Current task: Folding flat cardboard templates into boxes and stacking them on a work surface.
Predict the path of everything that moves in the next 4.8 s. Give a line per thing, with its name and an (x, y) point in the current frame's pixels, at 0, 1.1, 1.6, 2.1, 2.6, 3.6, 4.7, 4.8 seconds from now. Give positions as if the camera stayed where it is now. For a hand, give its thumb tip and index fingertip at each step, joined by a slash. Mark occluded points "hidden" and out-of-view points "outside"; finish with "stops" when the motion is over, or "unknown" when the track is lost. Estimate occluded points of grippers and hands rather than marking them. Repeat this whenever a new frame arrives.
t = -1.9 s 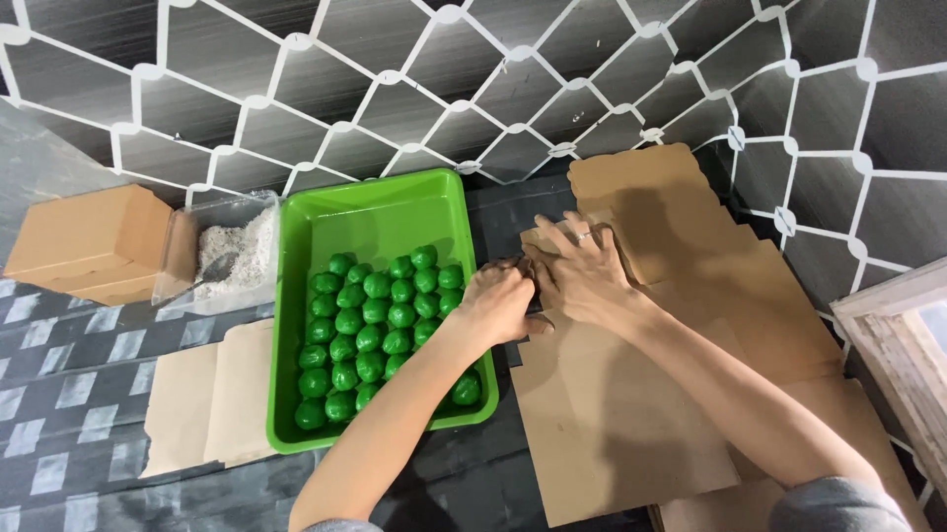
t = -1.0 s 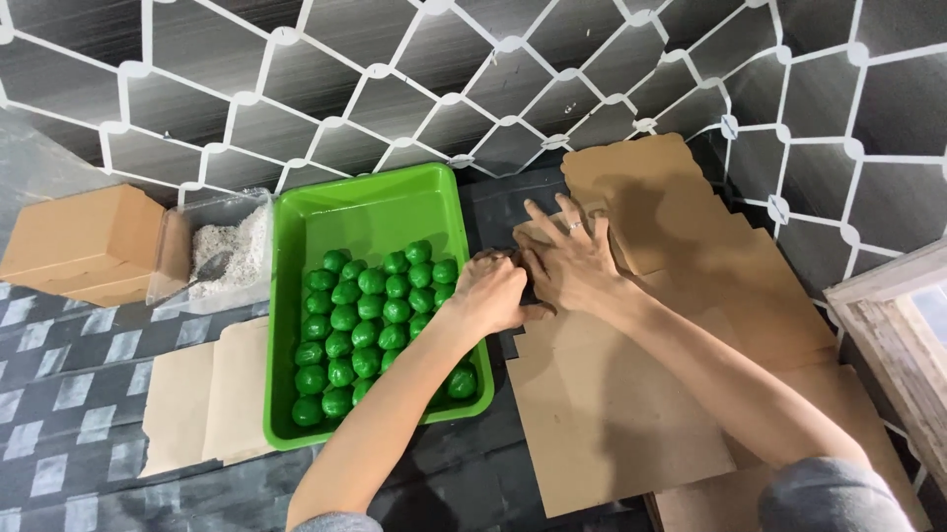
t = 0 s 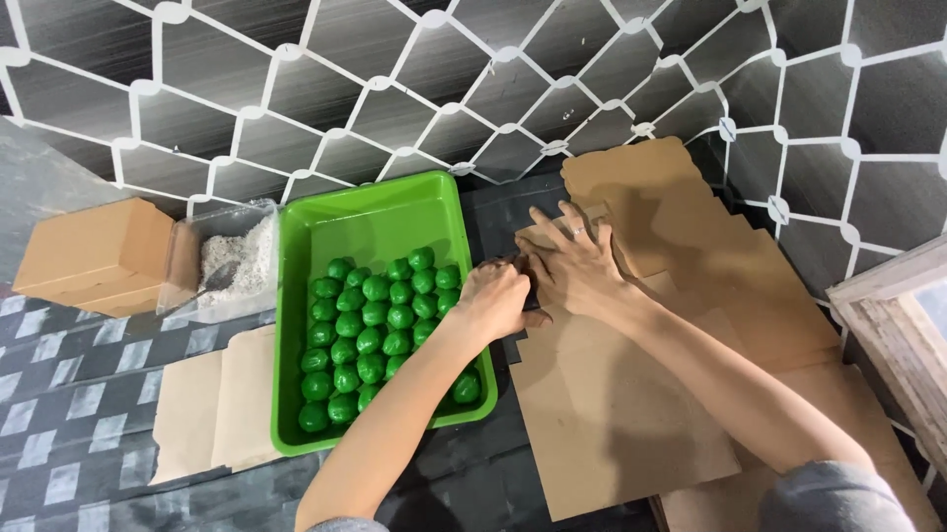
left hand: (545, 325)/(511, 299) (536, 322)/(510, 293) (534, 322)/(513, 294) (537, 322)/(511, 296) (532, 325)/(510, 297) (538, 332)/(522, 268) (543, 328)/(514, 264) (544, 331)/(535, 252)
right hand: (531, 255)/(519, 243) (527, 252)/(525, 242) (530, 262)/(530, 252) (527, 258)/(533, 253) (536, 299)/(556, 300) (543, 290)/(578, 299) (586, 236)/(589, 218) (603, 230)/(605, 201)

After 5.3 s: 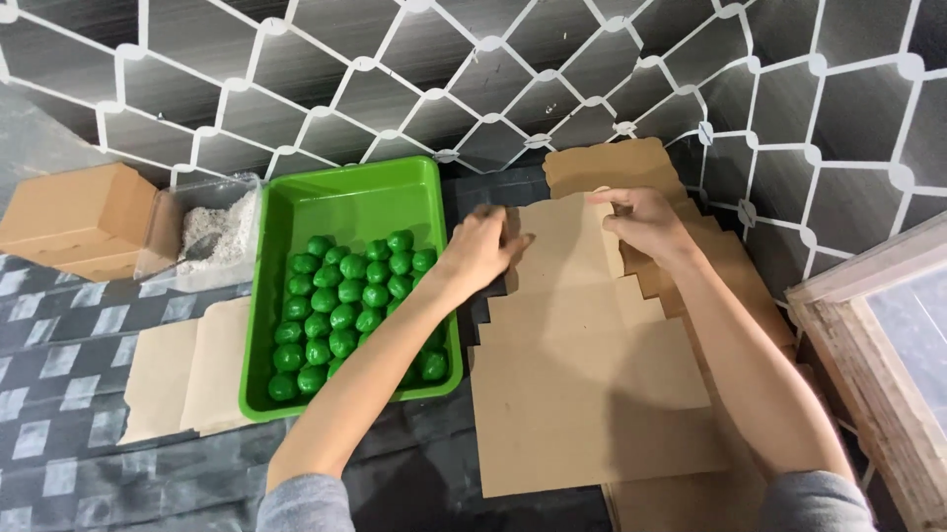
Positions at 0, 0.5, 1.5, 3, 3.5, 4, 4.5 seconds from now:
left hand: (523, 243)/(505, 234) (497, 229)/(499, 206) (517, 229)/(517, 215) (507, 238)/(522, 230) (512, 242)/(520, 250) (563, 305)/(523, 241) (565, 322)/(522, 259)
right hand: (609, 226)/(591, 200) (604, 228)/(595, 194) (588, 232)/(579, 213) (589, 230)/(581, 226) (596, 244)/(580, 243) (588, 264)/(575, 242) (556, 248)/(552, 241)

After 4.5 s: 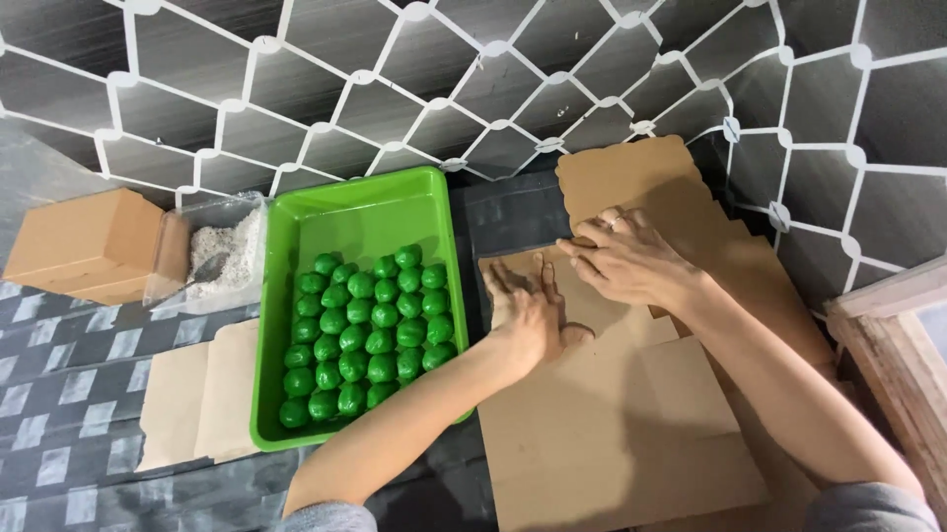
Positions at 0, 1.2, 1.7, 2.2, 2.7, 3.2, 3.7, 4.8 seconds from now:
brown cardboard box template: (592, 359) (612, 355) (616, 277) (616, 273) (533, 233) (485, 262) (479, 262) (477, 261)
left hand: (584, 340)/(536, 272) (639, 322)/(622, 239) (610, 467)/(668, 347) (651, 410)/(641, 397) (499, 338)/(510, 332) (592, 319)/(603, 265) (607, 292)/(605, 243) (625, 294)/(600, 250)
right hand: (573, 263)/(568, 253) (681, 230)/(670, 213) (760, 225)/(763, 200) (768, 227)/(757, 198) (692, 270)/(677, 222) (612, 291)/(615, 283) (626, 273)/(631, 278) (628, 278)/(630, 290)

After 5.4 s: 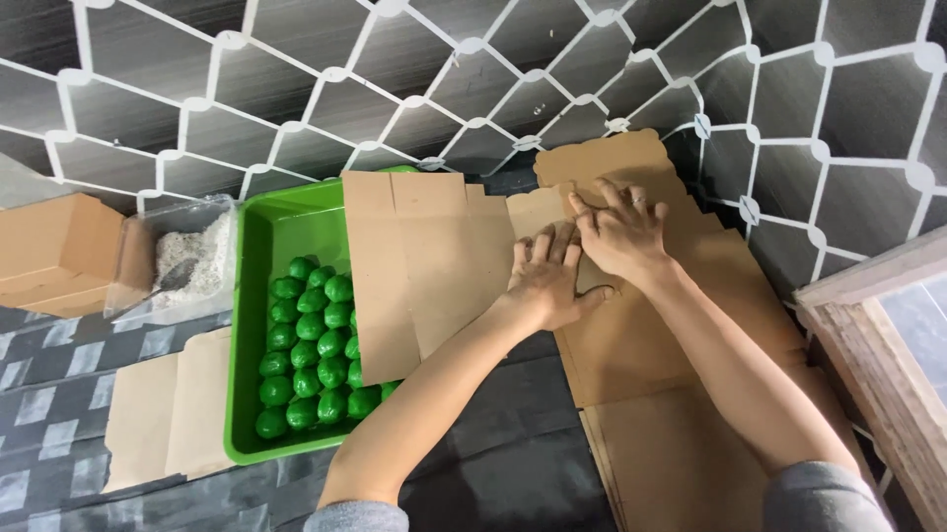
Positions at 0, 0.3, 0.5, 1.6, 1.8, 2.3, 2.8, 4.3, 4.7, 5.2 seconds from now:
right hand: (586, 209)/(574, 199) (602, 255)/(590, 243) (626, 286)/(609, 269) (611, 257)/(609, 255) (594, 209)/(579, 195) (615, 283)/(615, 296) (582, 205)/(586, 207) (608, 258)/(600, 250) (585, 220)/(597, 237) (614, 278)/(606, 267)

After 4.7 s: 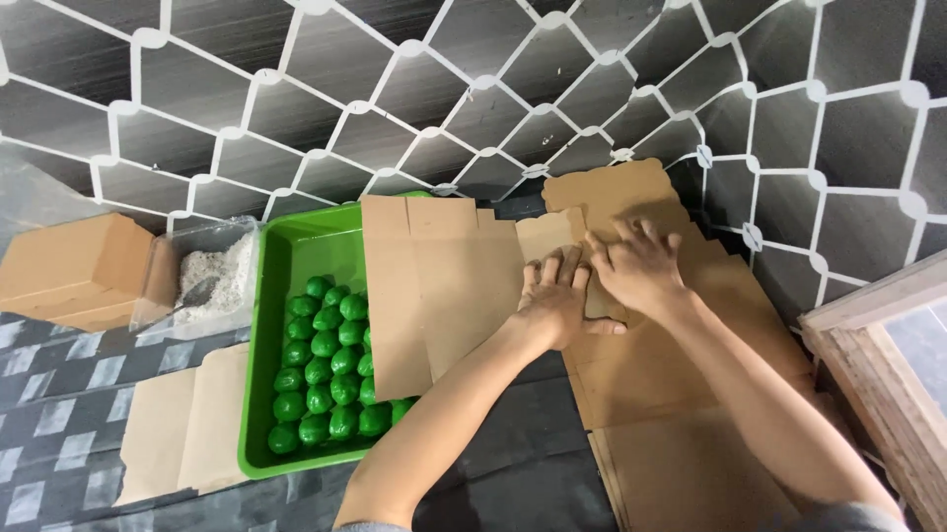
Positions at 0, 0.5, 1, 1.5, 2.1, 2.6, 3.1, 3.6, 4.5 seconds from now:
right hand: (591, 244)/(602, 261) (620, 300)/(611, 290) (597, 257)/(602, 263) (614, 293)/(617, 300) (612, 295)/(626, 319) (586, 245)/(591, 262) (623, 315)/(610, 299) (593, 231)/(582, 224) (586, 236)/(599, 248)

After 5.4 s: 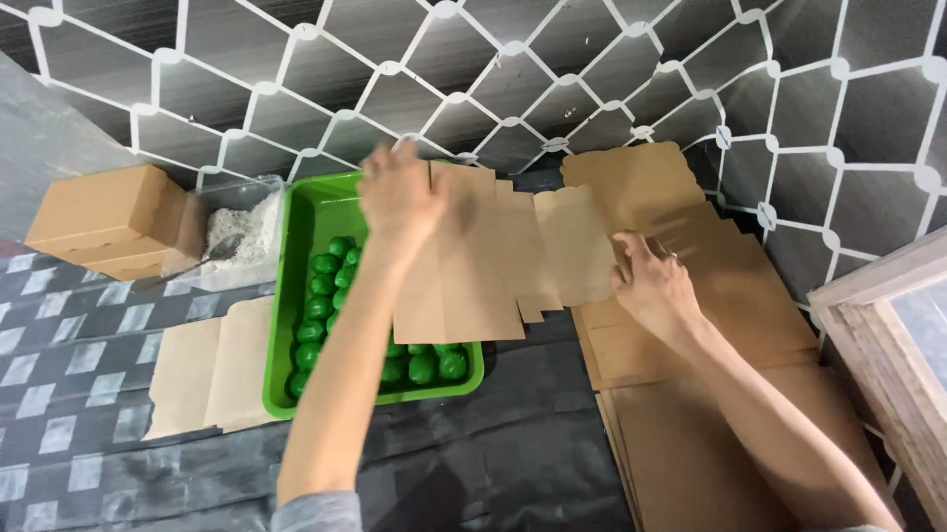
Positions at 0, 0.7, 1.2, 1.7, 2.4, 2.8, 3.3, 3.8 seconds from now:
brown cardboard box template: (496, 250) (582, 248) (594, 259) (590, 251) (570, 240) (563, 238) stops
left hand: (446, 175)/(411, 146) (460, 252)/(462, 238) (506, 278)/(508, 271) (500, 276)/(508, 270) (496, 277)/(506, 267) (500, 271)/(506, 260) (510, 268)/(510, 256) (516, 283)/(510, 260)
right hand: (618, 270)/(618, 240) (734, 138)/(721, 113) (638, 166)/(632, 110) (527, 349)/(511, 337) (563, 288)/(557, 280) (545, 291)/(534, 268) (542, 298)/(525, 269) (530, 282)/(519, 268)

